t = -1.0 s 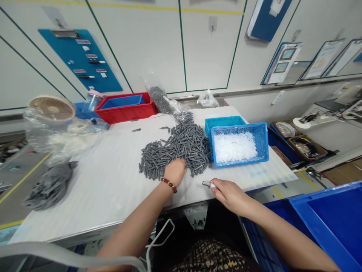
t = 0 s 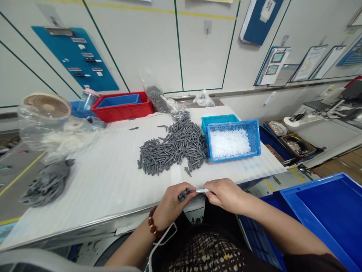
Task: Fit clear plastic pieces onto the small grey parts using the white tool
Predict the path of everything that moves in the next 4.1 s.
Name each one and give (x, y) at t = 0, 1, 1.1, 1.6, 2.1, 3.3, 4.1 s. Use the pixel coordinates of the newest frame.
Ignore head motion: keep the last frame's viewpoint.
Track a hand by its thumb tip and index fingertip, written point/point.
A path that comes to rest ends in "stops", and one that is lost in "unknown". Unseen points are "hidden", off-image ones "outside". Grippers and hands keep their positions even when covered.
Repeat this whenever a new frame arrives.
white pen-shaped tool with metal tip: (203, 190) (205, 193) (205, 193) (208, 194) (208, 186) (197, 179) (194, 180)
handful of small grey parts: (183, 195) (184, 197) (184, 197) (186, 200) (179, 192) (173, 177) (147, 189)
small grey part: (193, 191) (195, 193) (195, 193) (196, 195) (195, 187) (181, 172) (160, 182)
left hand: (194, 191)/(195, 192) (194, 195)/(197, 193) (194, 195)/(197, 193) (196, 197)/(199, 195) (191, 191)/(193, 186) (185, 176)/(184, 173) (162, 186)/(160, 184)
right hand: (207, 193)/(209, 196) (209, 195)/(207, 198) (209, 195)/(207, 199) (204, 196)/(212, 197) (206, 190)/(211, 193) (202, 180)/(197, 179) (191, 186)/(190, 183)

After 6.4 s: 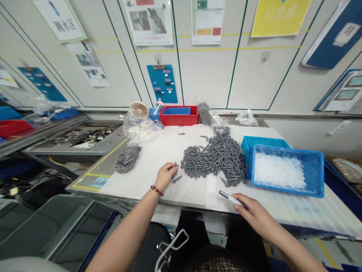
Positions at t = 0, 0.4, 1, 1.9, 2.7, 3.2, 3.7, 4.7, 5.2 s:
white pen-shaped tool with metal tip: (232, 199) (229, 199) (226, 203) (220, 211) (233, 200) (239, 200) (245, 201) (250, 204) (244, 211)
small grey part: hidden hidden (215, 185) (217, 187) (191, 147) hidden hidden hidden hidden
small grey part: (181, 134) (181, 134) (181, 134) (181, 134) (181, 134) (182, 133) (191, 144) (232, 199) (235, 208)
left hand: (177, 166)/(178, 168) (181, 166)/(183, 166) (217, 188)/(215, 193) (223, 191)/(218, 197) (193, 144)/(195, 155) (187, 134)/(185, 132) (173, 166)/(175, 167) (229, 198)/(236, 199) (230, 206)/(234, 206)
right hand: (234, 203)/(228, 199) (231, 202)/(225, 196) (234, 209)/(240, 214) (225, 218)/(231, 216) (233, 201)/(226, 208) unknown

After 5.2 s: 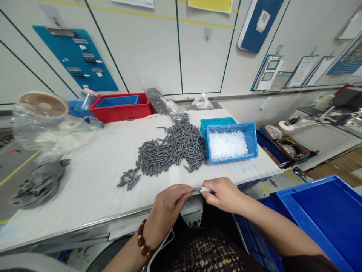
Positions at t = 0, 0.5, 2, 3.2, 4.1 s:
white pen-shaped tool with metal tip: (204, 190) (200, 193) (203, 186) (200, 186) (196, 193)
small grey part: hidden hidden (162, 184) (185, 186) (188, 194)
left hand: (188, 193)/(192, 191) (190, 195)/(192, 195) (156, 188)/(159, 185) (179, 187)/(182, 187) (188, 196)/(192, 194)
right hand: (204, 192)/(210, 196) (199, 195)/(203, 194) (199, 187)/(205, 191) (201, 188)/(203, 191) (198, 196)/(199, 197)

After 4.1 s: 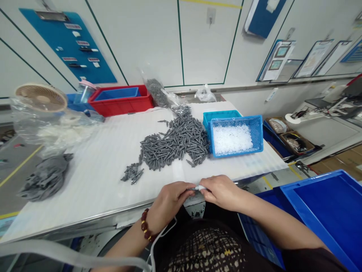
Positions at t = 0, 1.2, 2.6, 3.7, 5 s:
white pen-shaped tool with metal tip: (200, 187) (203, 182) (198, 188) (199, 189) (201, 177)
small grey part: hidden (133, 165) (190, 189) (190, 191) hidden
left hand: (192, 191)/(196, 188) (134, 171)/(137, 169) (190, 191)/(193, 190) (189, 192)/(194, 190) (162, 171)/(167, 170)
right hand: (202, 190)/(203, 191) (199, 184)/(204, 185) (199, 191)/(202, 192) (196, 192)/(203, 192) (202, 179)/(200, 182)

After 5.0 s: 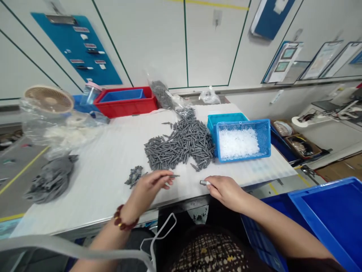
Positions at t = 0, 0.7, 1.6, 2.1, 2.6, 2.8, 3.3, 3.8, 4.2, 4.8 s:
white pen-shaped tool with metal tip: (206, 183) (204, 197) (206, 198) (205, 194) (205, 186) (204, 184) (204, 183) (206, 193) (206, 197) (204, 197)
small grey part: (174, 175) (196, 198) (197, 199) (195, 197) hidden hidden hidden hidden hidden hidden
small grey part: hidden hidden hidden hidden hidden hidden (180, 177) (197, 194) (198, 198) (196, 197)
left hand: (167, 176)/(171, 175) (196, 201)/(198, 202) (196, 202)/(200, 200) (189, 198)/(193, 196) (142, 170)/(147, 169) (148, 163)/(150, 165) (174, 178)/(178, 175) (194, 196)/(196, 194) (199, 202)/(200, 201) (194, 199)/(199, 197)
right hand: (207, 185)/(205, 188) (206, 201)/(208, 203) (206, 200)/(210, 203) (202, 197)/(209, 198) (205, 187)/(202, 188) (205, 186)/(199, 182) (207, 186)/(206, 187) (210, 196)/(211, 199) (206, 200)/(211, 202) (209, 200)/(204, 201)

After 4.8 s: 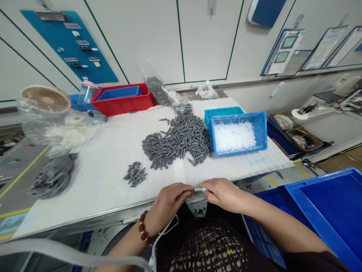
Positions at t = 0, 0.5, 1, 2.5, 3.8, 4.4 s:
white pen-shaped tool with metal tip: (200, 190) (200, 191) (204, 189) (203, 181) (201, 188) (204, 190)
small grey part: hidden hidden hidden (191, 181) (192, 189) (193, 192)
left hand: (189, 192)/(195, 190) (190, 194)/(195, 191) (190, 195)/(196, 191) (187, 182)/(189, 182) (190, 191)/(195, 189) (191, 194)/(196, 193)
right hand: (204, 192)/(200, 194) (202, 193)/(205, 196) (198, 192)/(208, 193) (207, 183)/(207, 186) (207, 191)/(205, 194) (199, 194)/(210, 193)

